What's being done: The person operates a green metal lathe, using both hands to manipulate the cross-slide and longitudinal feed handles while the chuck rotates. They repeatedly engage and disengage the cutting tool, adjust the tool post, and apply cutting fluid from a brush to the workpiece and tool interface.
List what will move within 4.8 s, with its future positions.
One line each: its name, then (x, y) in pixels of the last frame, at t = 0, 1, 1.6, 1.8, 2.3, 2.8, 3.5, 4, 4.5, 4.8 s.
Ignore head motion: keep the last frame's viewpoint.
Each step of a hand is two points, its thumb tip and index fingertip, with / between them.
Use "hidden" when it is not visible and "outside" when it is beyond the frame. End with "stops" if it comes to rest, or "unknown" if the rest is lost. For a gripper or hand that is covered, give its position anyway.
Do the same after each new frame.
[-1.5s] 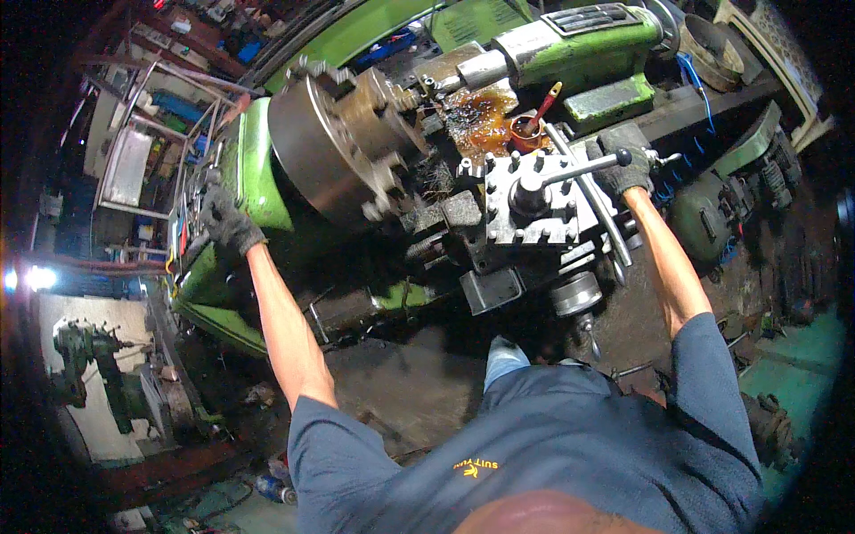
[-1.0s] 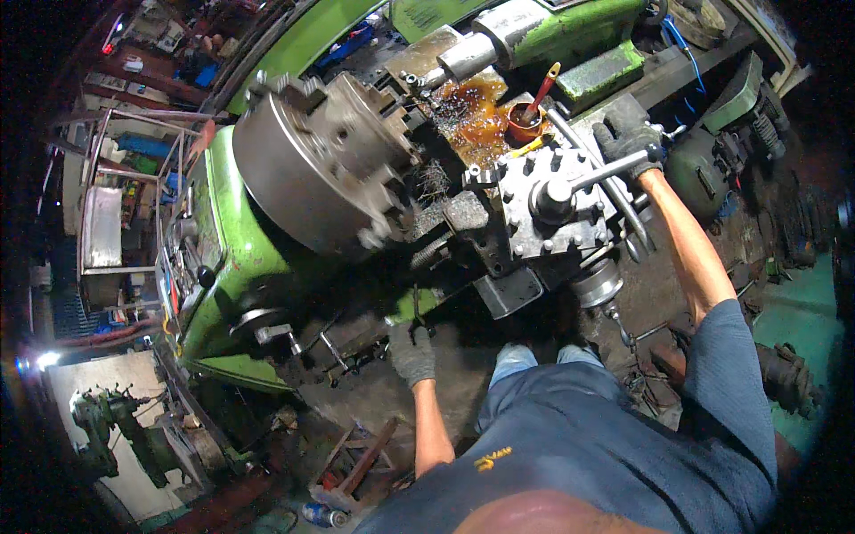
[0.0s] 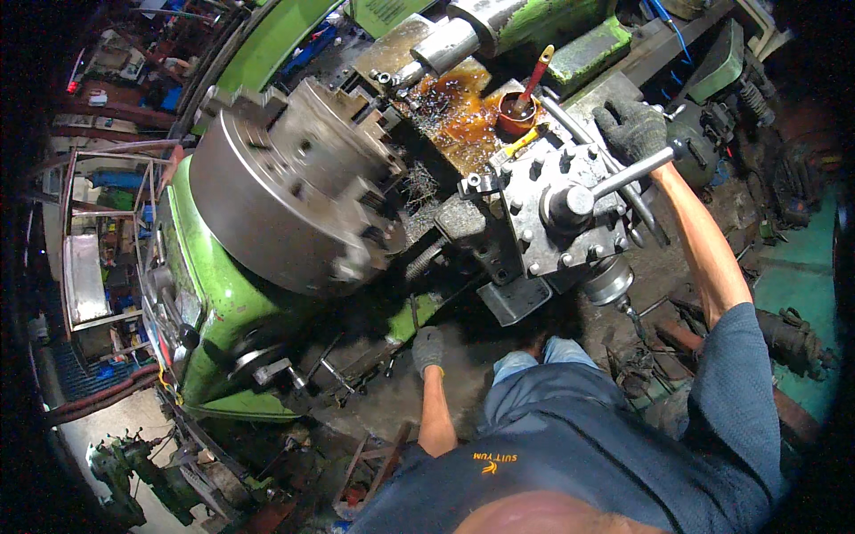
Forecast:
bent metal lathe control lever: (414, 314) (427, 321) (432, 319) (434, 320) (432, 315) hidden hidden (437, 325) stops
left hand: (434, 330)/(435, 332) (462, 348)/(459, 345) (470, 347)/(467, 343) (476, 345)/(471, 337) (471, 341)/(462, 332) (532, 258)/(519, 244) (562, 133)/(540, 153) (563, 132)/(543, 162) (564, 129)/(545, 147) (574, 132)/(552, 145)
right hand: (601, 110)/(613, 108) (603, 113)/(616, 112) (610, 114)/(622, 115) (601, 110)/(612, 110) (601, 109)/(612, 106) (591, 115)/(599, 110) (586, 117)/(590, 111) (583, 117)/(586, 110) (589, 118)/(596, 112) (592, 121)/(597, 113)

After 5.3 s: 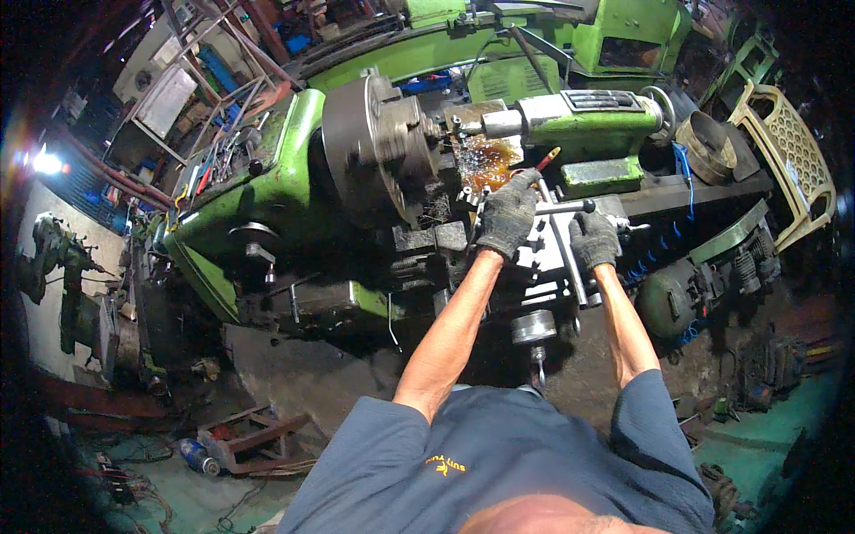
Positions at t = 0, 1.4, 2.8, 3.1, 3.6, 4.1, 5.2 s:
left hand: (533, 192)/(536, 177) (527, 200)/(541, 192) stops

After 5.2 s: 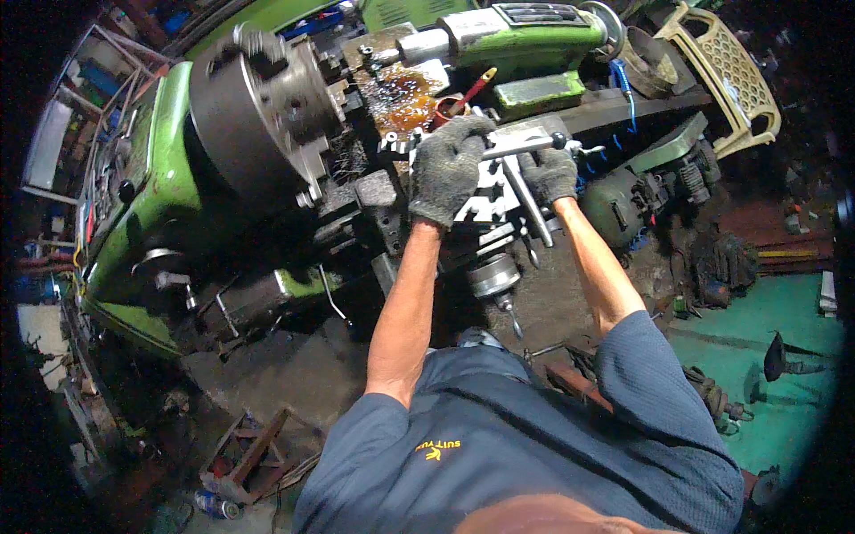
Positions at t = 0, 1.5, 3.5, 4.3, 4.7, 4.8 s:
left hand: (476, 140)/(487, 130) (474, 141)/(486, 131) (345, 318)/(336, 317) (393, 371)/(390, 372) (373, 353)/(371, 352) (363, 332)/(363, 332)
right hand: (524, 155)/(532, 153) (524, 155)/(532, 152) (535, 158)/(539, 147) (537, 156)/(545, 148) (539, 154)/(541, 132) (547, 154)/(546, 130)

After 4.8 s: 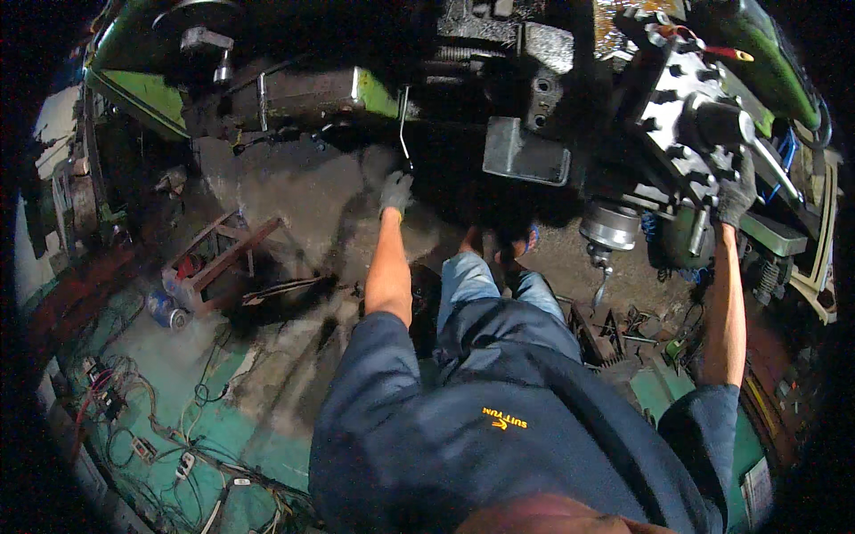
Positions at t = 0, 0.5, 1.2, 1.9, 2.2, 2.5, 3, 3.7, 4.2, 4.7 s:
left hand: (409, 179)/(409, 179) (416, 159)/(408, 160) (418, 163)/(410, 163) (414, 163)/(397, 160) (414, 161)/(397, 159) (408, 158)/(403, 158) (391, 134)/(395, 132) (543, 124)/(548, 115) (804, 224)/(802, 198) (781, 217)/(768, 186)
right hand: (721, 159)/(736, 142) (729, 182)/(743, 173) (729, 186)/(738, 181) (727, 186)/(734, 183) (724, 186)/(733, 182) (726, 182)/(731, 175) (720, 162)/(726, 160) (717, 146)/(718, 150) (718, 150)/(725, 146) (717, 155)/(727, 145)

